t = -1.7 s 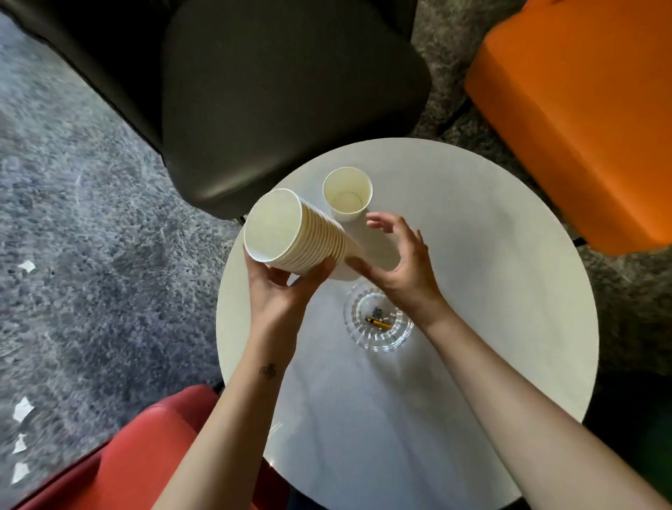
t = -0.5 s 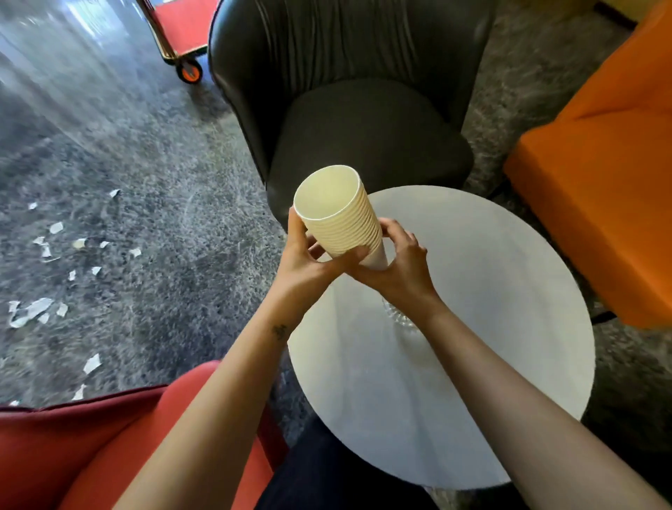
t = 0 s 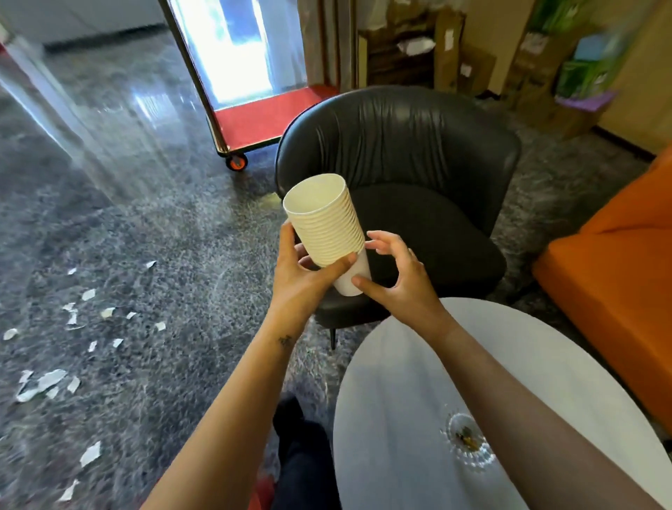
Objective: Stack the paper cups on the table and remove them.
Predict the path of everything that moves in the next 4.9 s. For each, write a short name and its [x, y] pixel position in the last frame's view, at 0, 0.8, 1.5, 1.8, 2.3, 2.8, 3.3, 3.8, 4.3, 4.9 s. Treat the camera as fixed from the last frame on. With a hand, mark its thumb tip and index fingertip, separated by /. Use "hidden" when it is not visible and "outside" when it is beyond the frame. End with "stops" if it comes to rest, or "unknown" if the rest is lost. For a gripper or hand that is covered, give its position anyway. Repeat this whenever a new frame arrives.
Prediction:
stack of white paper cups: [329, 231] [85, 107] outside outside outside outside outside outside outside outside
single white paper cup: [352, 278] [108, 135] outside outside outside outside outside outside outside outside
left hand: [350, 252]/[309, 206] [95, 115]/[65, 97] outside outside outside outside outside outside outside outside
right hand: [347, 268]/[362, 228] [112, 134]/[111, 107] outside outside outside outside outside outside outside outside

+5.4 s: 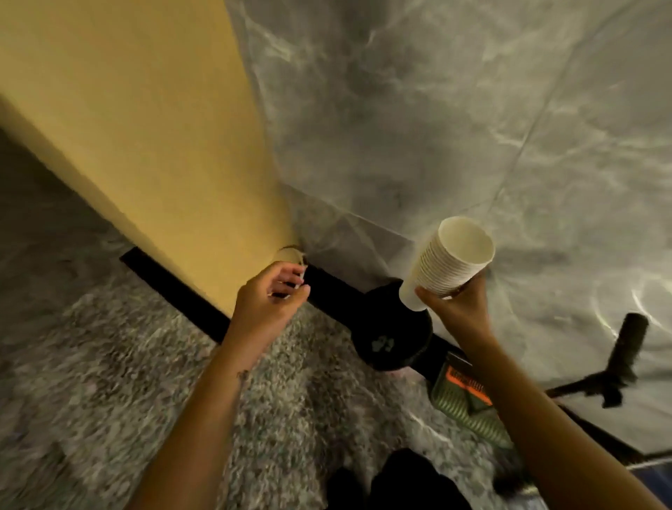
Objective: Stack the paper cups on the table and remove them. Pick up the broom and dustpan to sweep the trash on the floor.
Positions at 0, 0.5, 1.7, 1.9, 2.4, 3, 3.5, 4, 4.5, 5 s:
stack of white paper cups: [447, 262] [404, 285] hidden hidden hidden hidden hidden hidden hidden hidden
single white paper cup: [415, 294] [387, 297] hidden hidden hidden hidden hidden hidden hidden hidden
broom with orange-tipped handle: [630, 465] [630, 465] [630, 465] [630, 465] [630, 465] outside outside outside outside outside
green dustpan with orange comb: [469, 397] [469, 397] [469, 397] [469, 397] [469, 397] [469, 397] [469, 397] [469, 397] [626, 434] [603, 434]
left hand: [314, 279]/[315, 268] [344, 259]/[347, 250] [560, 238]/[571, 229] outside outside outside outside outside outside [646, 366]/[630, 317]
right hand: [413, 288]/[455, 253] [385, 292]/[415, 284] outside/[654, 316] outside outside outside outside outside outside outside

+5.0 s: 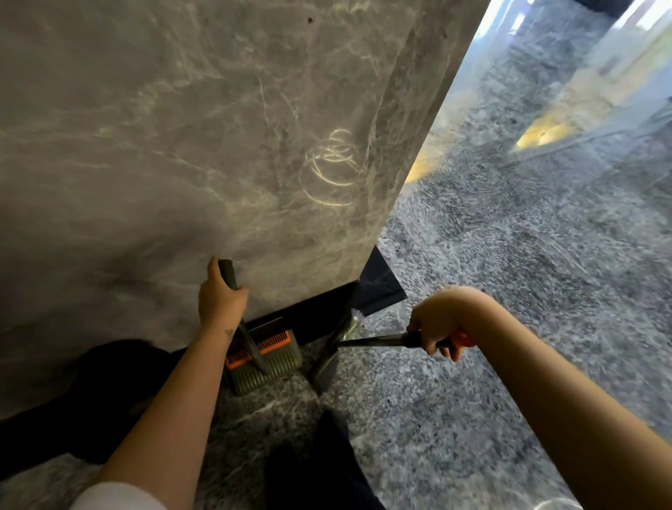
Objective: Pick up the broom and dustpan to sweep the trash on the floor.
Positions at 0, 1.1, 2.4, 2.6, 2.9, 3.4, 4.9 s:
broom with orange-tipped handle: [378, 341] [585, 405] outside outside outside outside outside
green dustpan with orange comb: [264, 358] [512, 381] outside outside outside outside outside
left hand: [246, 288]/[215, 259] [537, 325]/[555, 282] outside outside outside outside outside
right hand: [433, 346]/[420, 338] outside outside outside outside outside outside

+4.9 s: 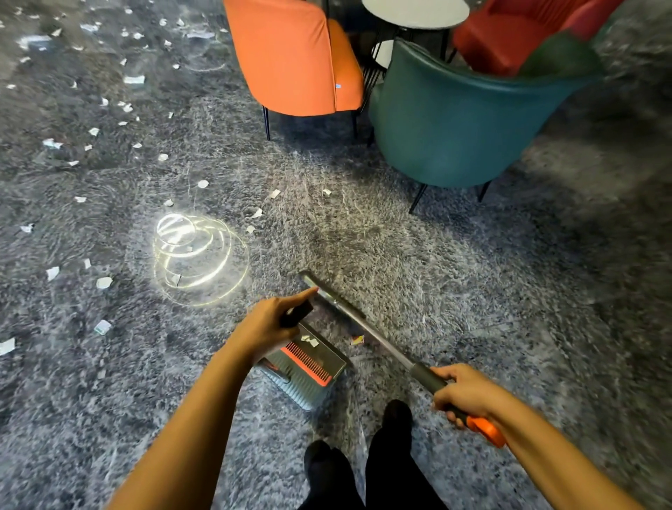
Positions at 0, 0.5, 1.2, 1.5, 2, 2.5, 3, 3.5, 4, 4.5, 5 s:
broom with orange-tipped handle: [380, 339] [383, 378] [314, 324] [283, 292] [260, 305] [272, 224] [270, 127] [263, 128] [244, 144] [261, 126] [333, 93]
green dustpan with orange comb: [306, 366] [319, 382] [256, 400] [218, 394] [208, 343] [216, 277] [197, 171] [191, 140] [193, 141] [199, 139] [261, 102]
red and white small packet: [247, 332] [247, 332] [247, 332] [247, 332] [200, 321] hidden hidden hidden hidden hidden hidden
small white paper scrap: [306, 339] [320, 356] hidden hidden hidden hidden hidden hidden hidden hidden hidden
small white paper scrap: [314, 343] [328, 361] hidden hidden hidden hidden hidden hidden hidden hidden hidden
white paper scrap: [274, 193] [274, 193] [274, 193] [274, 193] [274, 193] [274, 193] [274, 193] [231, 116] hidden hidden hidden
left hand: [291, 328]/[317, 282] [309, 333]/[298, 317] [203, 362]/[192, 348] [171, 368]/[163, 361] [163, 326]/[152, 318] [172, 253]/[162, 242] [166, 153]/[159, 146] [176, 113]/[170, 111] [176, 108]/[171, 105] [191, 109]/[186, 107] [253, 78]/[248, 77]
right hand: [440, 404]/[419, 379] [437, 453]/[415, 429] [376, 371]/[361, 359] [332, 320]/[324, 319] [326, 308]/[310, 313] [330, 225]/[309, 226] [302, 146]/[298, 149] [283, 148]/[282, 150] [279, 152]/[272, 153] [301, 132]/[291, 129] [350, 110]/[346, 111]

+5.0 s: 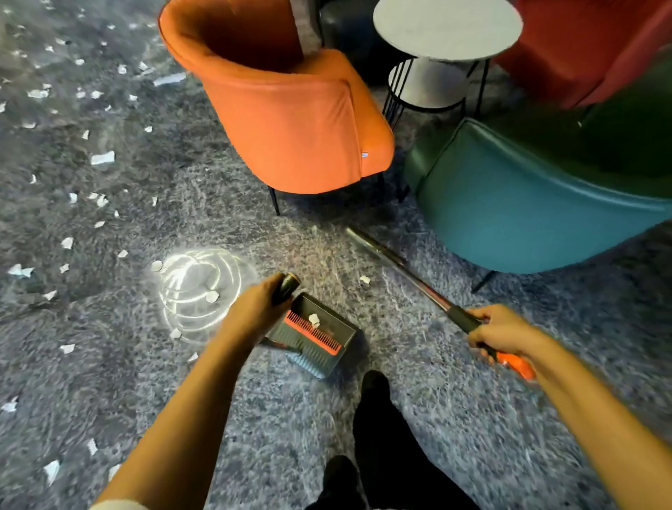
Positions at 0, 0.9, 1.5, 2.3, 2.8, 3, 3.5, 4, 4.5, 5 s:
broom with orange-tipped handle: [425, 289] [419, 275] [372, 203] [317, 243] [295, 205] [268, 200] [148, 243] [126, 301] [105, 367] [105, 365]
green dustpan with orange comb: [314, 335] [350, 268] [295, 243] [239, 254] [219, 261] [196, 271] [83, 353] [69, 427] [126, 469] [137, 504]
round white paper piece: [212, 297] [212, 297] [212, 297] [212, 297] [212, 297] [212, 297] [212, 297] [191, 339] [151, 421] [156, 464]
left hand: [292, 295]/[282, 288] [323, 221]/[319, 214] [255, 215]/[252, 208] [220, 222]/[215, 214] [181, 252]/[173, 240] [143, 273]/[137, 259] [49, 392]/[17, 383] [47, 489]/[1, 477] outside outside
right hand: [474, 343]/[454, 322] [492, 318]/[460, 292] [408, 239]/[396, 231] [383, 257]/[363, 256] [360, 224]/[338, 218] [326, 212]/[308, 206] [206, 232]/[200, 238] [185, 291]/[172, 295] [159, 325]/[151, 333] [164, 328]/[156, 334]

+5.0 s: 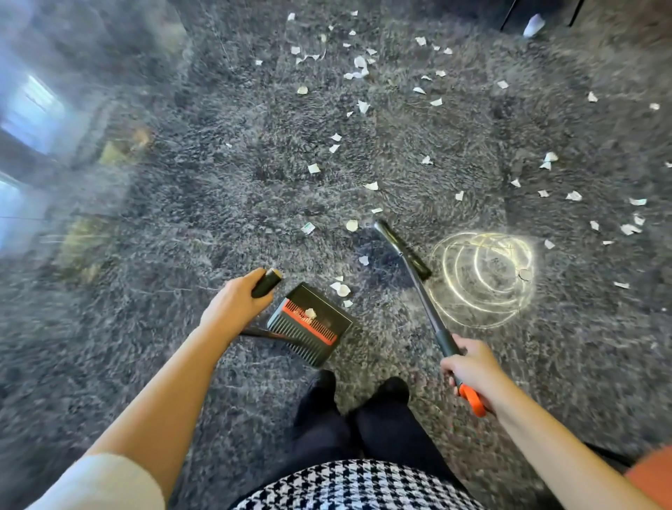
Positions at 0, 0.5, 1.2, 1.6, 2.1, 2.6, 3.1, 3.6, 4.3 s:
broom with orange-tipped handle: [427, 303] [381, 332] [352, 340] [368, 276] [388, 200] [356, 186] [272, 189] [275, 177] [237, 177]
green dustpan with orange comb: [309, 323] [287, 316] [269, 323] [257, 295] [263, 214] [248, 180] [219, 174] [199, 168] [191, 172]
square bluish-white paper scrap: [308, 228] [308, 228] [308, 228] [308, 228] [308, 228] [308, 228] [277, 206] [200, 151] hidden
left hand: [271, 290]/[262, 292] [266, 274]/[263, 268] [250, 273]/[246, 270] [221, 240]/[212, 242] [233, 176]/[229, 174] [217, 146]/[210, 141] [209, 132]/[207, 128] [194, 134]/[192, 130] [178, 132]/[174, 130]
right hand: [447, 370]/[443, 349] [398, 412]/[402, 376] [412, 429]/[404, 371] [399, 347]/[394, 315] [407, 244]/[401, 234] [358, 222]/[361, 216] [288, 223]/[293, 211] [291, 213]/[299, 194] [263, 201]/[270, 189]

